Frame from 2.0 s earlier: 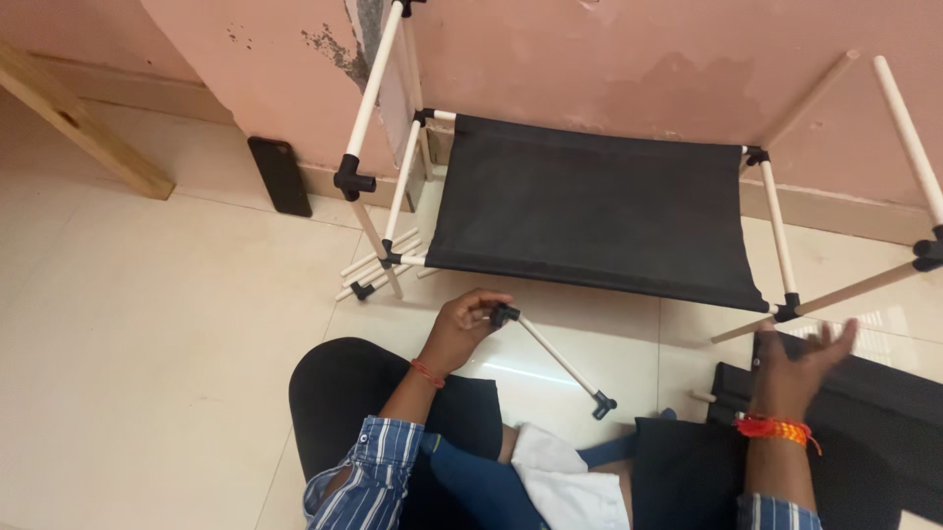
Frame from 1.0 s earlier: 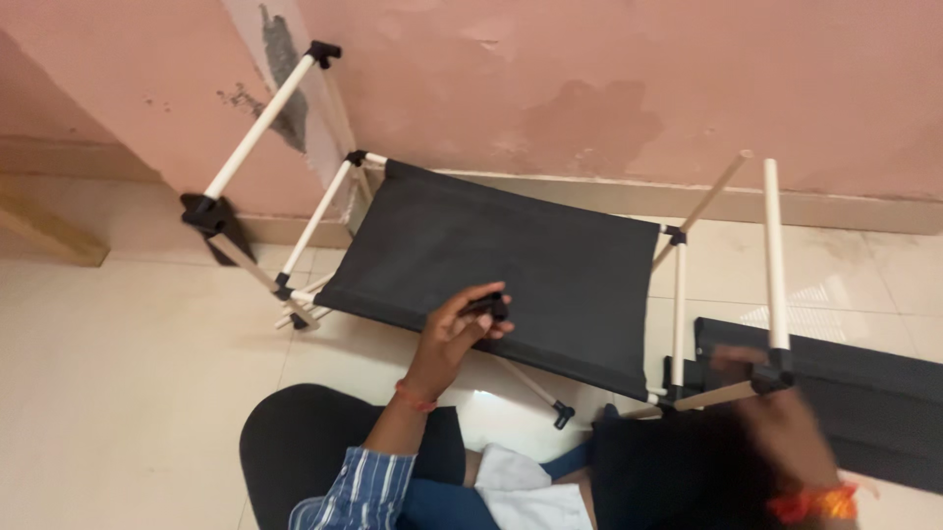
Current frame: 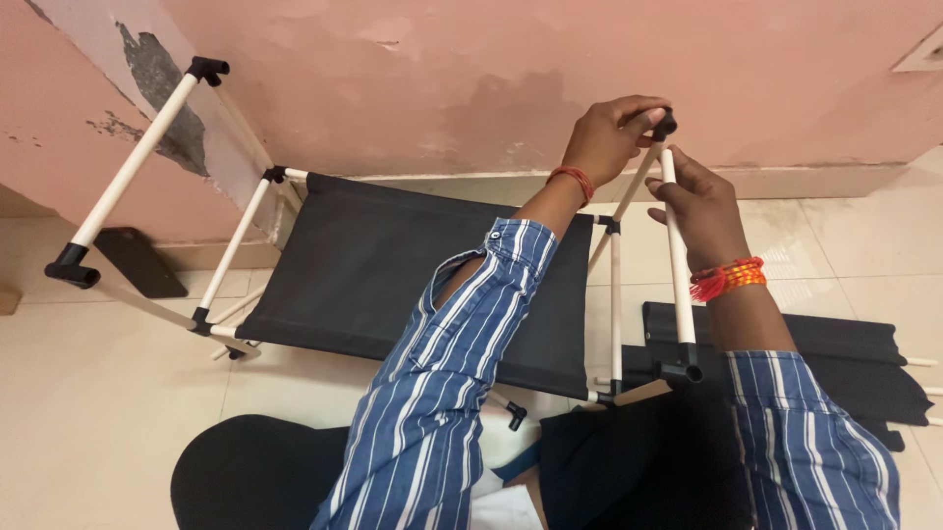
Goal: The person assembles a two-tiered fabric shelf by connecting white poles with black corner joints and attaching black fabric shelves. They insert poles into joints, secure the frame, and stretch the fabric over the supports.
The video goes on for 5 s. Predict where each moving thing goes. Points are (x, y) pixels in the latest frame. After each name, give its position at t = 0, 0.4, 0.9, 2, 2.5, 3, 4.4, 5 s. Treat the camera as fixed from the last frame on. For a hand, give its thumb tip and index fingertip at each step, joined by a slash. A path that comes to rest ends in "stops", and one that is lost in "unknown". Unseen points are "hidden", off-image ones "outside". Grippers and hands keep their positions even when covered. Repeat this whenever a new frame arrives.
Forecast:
white pole rack frame with black fabric shelf: (420, 277) (420, 277) (420, 277) (420, 277) (420, 277) (420, 277) (439, 254) (445, 267)
black plastic corner joint: (663, 125) (664, 128) (665, 131) (665, 132) (668, 141) (667, 145) (598, 73) (612, 100)
left hand: (659, 112)/(669, 104) (659, 110)/(672, 108) (665, 118)/(680, 113) (671, 127)/(674, 123) (666, 137)/(677, 129) (658, 139)/(674, 130) (288, 337)/(244, 326) (280, 349)/(232, 332)
right hand: (657, 187)/(664, 147) (656, 185)/(660, 145) (660, 187)/(660, 145) (660, 170)/(664, 144) (664, 172)/(669, 156) (656, 164)/(675, 154) (672, 279)/(657, 278) (661, 301)/(704, 309)

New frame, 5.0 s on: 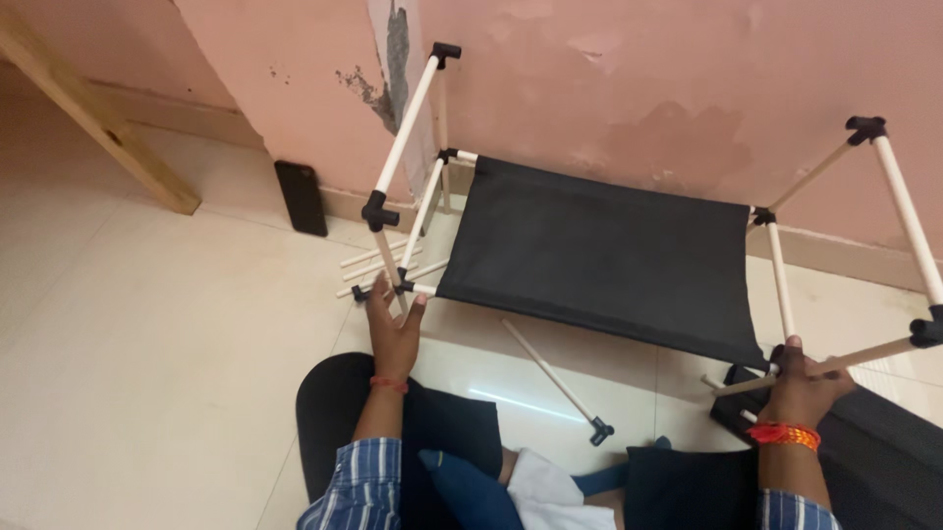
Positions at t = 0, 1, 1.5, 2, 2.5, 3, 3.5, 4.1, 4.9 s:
white pole rack frame with black fabric shelf: (604, 256) (605, 249) (605, 249) (605, 249) (605, 249) (605, 249) (605, 249) (611, 253) (596, 238)
black plastic corner joint: (866, 128) (879, 116) (879, 116) (879, 116) (879, 116) (879, 116) (879, 116) (911, 143) (879, 112)
black fabric shelf panel with two poles: (877, 449) (877, 449) (877, 449) (877, 449) (915, 430) (921, 441) (919, 463) (928, 477) (921, 462)
left hand: (424, 299)/(383, 274) (498, 351)/(493, 335) (483, 372)/(470, 352) (486, 384)/(479, 363) (486, 383)/(477, 359) (494, 382)/(483, 356) (495, 385)/(483, 359) (578, 292)/(586, 302) (598, 365)/(594, 357)
right hand: (792, 341)/(834, 359) (595, 445)/(599, 426) (603, 433)/(615, 397) (828, 407)/(856, 370) (795, 374)/(814, 355) (776, 367)/(794, 374) (788, 404)/(790, 401) (757, 410)/(767, 401) (750, 433)/(755, 414)

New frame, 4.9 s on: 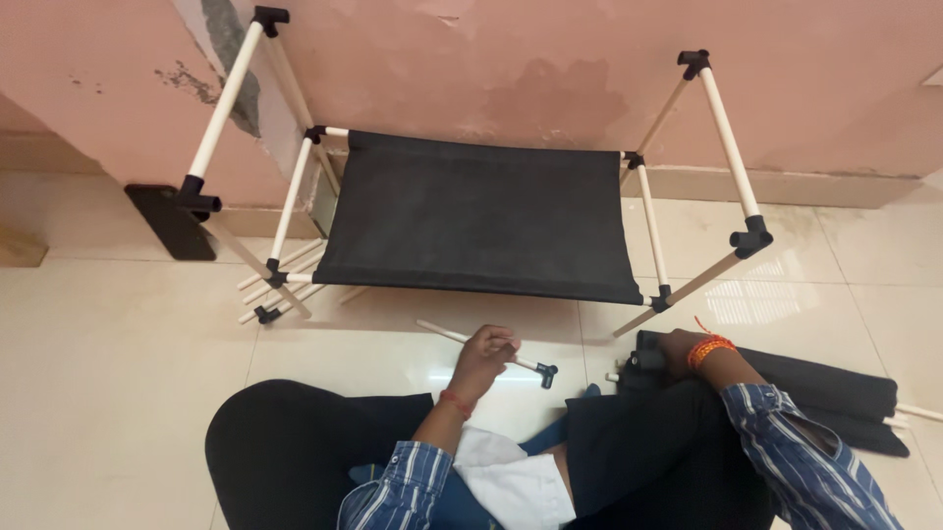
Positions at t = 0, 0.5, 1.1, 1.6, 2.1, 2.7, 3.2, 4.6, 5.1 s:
black fabric shelf panel with two poles: (781, 383) (764, 385) (669, 351) (730, 363) (554, 326) (546, 354) (525, 325) (484, 252) (482, 253)
left hand: (515, 345)/(511, 338) (522, 351)/(516, 342) (572, 404)/(568, 366) (574, 411)/(572, 349) (517, 393)/(514, 367) (445, 362)/(467, 326) (358, 336)/(272, 333) (451, 338)/(459, 332) (457, 353)/(466, 352)
right hand: (665, 380)/(667, 360) (656, 379)/(658, 357) (654, 357)/(657, 321) (683, 386)/(680, 328) (523, 344)/(529, 302) (554, 372)/(549, 348) (579, 323)/(563, 309) (536, 296)/(522, 309) (487, 283)/(480, 264)

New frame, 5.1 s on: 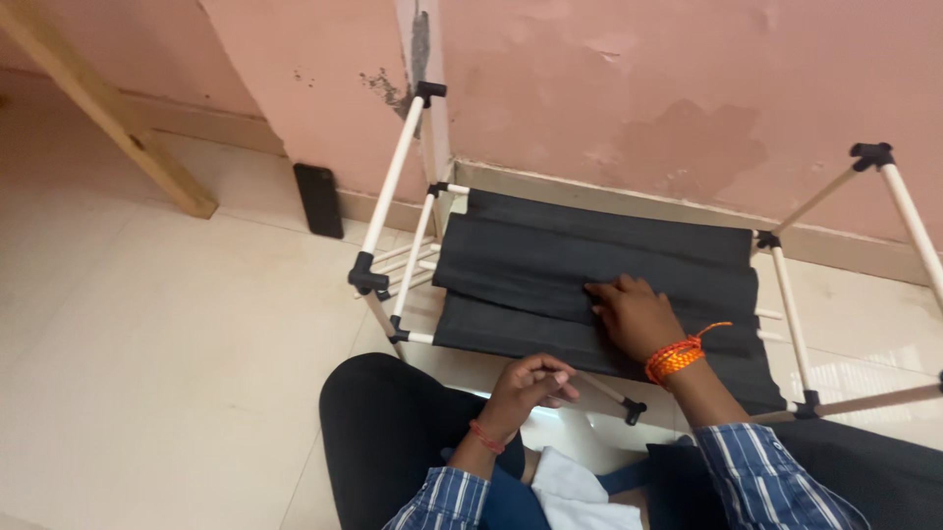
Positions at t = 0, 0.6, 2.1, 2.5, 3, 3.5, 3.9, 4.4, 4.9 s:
white pole rack frame with black fabric shelf: (604, 291) (604, 291) (604, 291) (628, 313) (653, 302) (639, 295) (639, 288) (636, 284) (634, 279)
black fabric shelf panel with two poles: (597, 280) (610, 289) (631, 294) (630, 298) (633, 284) (621, 294) (624, 288) stops
left hand: (564, 373)/(571, 374) (505, 352)/(509, 339) (402, 270)/(404, 258) (404, 274)/(401, 262) (387, 265)/(380, 255) (379, 262)/(371, 253) (371, 263)/(363, 258) stops
right hand: (599, 311)/(594, 290) (652, 339)/(640, 311) (669, 324)/(644, 309) (664, 322)/(637, 302) (779, 353)/(827, 295) (934, 374)/outside (939, 373)/outside (909, 381)/(933, 355) (919, 366)/outside

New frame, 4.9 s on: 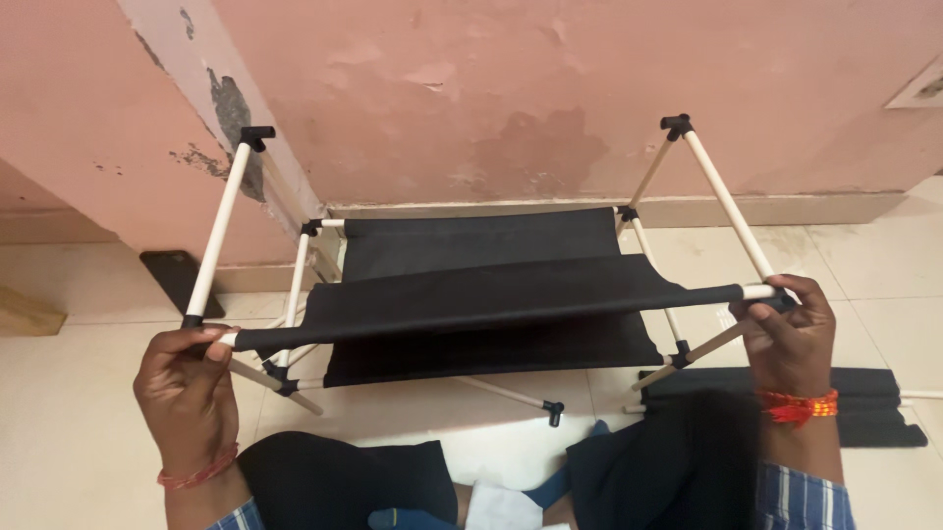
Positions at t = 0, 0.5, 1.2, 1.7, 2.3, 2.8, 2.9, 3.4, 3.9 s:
left hand: (220, 345)/(210, 340) (221, 342)/(209, 340) (221, 343)/(212, 339) (222, 342)/(210, 340) (214, 338)/(206, 337) (218, 343)/(201, 345) (218, 343)/(201, 346) (216, 343)/(200, 345) (221, 339)/(193, 329)
right hand: (751, 304)/(769, 286) (766, 307)/(765, 299) (769, 296)/(764, 297) (747, 305)/(758, 284) (751, 295)/(751, 286) (759, 289)/(750, 286) (758, 285)/(751, 285) (734, 300)/(749, 289) (733, 298)/(761, 261)

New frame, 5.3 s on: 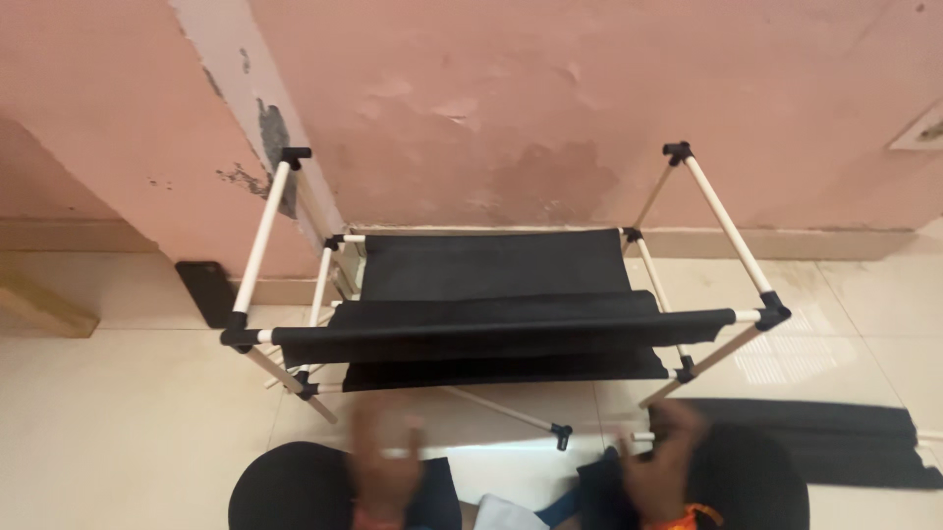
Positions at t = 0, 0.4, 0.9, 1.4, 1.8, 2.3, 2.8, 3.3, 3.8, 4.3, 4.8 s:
black fabric shelf panel with two poles: (501, 327) (501, 327) (501, 327) (501, 327) (516, 349) (512, 355) (511, 281) (509, 266) (513, 262) (533, 267) (521, 262)
short white pole with black joint: (504, 409) (505, 413) (499, 447) (487, 446) stops
left hand: (417, 415)/(400, 394) (473, 445)/(491, 415) (476, 455)/(479, 428) (520, 264)/(521, 257) (461, 330)/(449, 317) (455, 329)/(452, 318) (461, 194)/(474, 181) (455, 177)/(468, 167) (454, 170)/(469, 161) (463, 170)/(447, 167) (459, 166)/(446, 164)
right hand: (618, 426)/(663, 392) (561, 455)/(559, 417) (561, 461)/(564, 434) (693, 231)/(688, 218) (629, 187)/(626, 151) (674, 190)/(661, 177) (693, 153)/(672, 167) (700, 161)/(676, 170) (681, 171)/(669, 163) (682, 171)/(680, 163) (682, 184)/(674, 171)

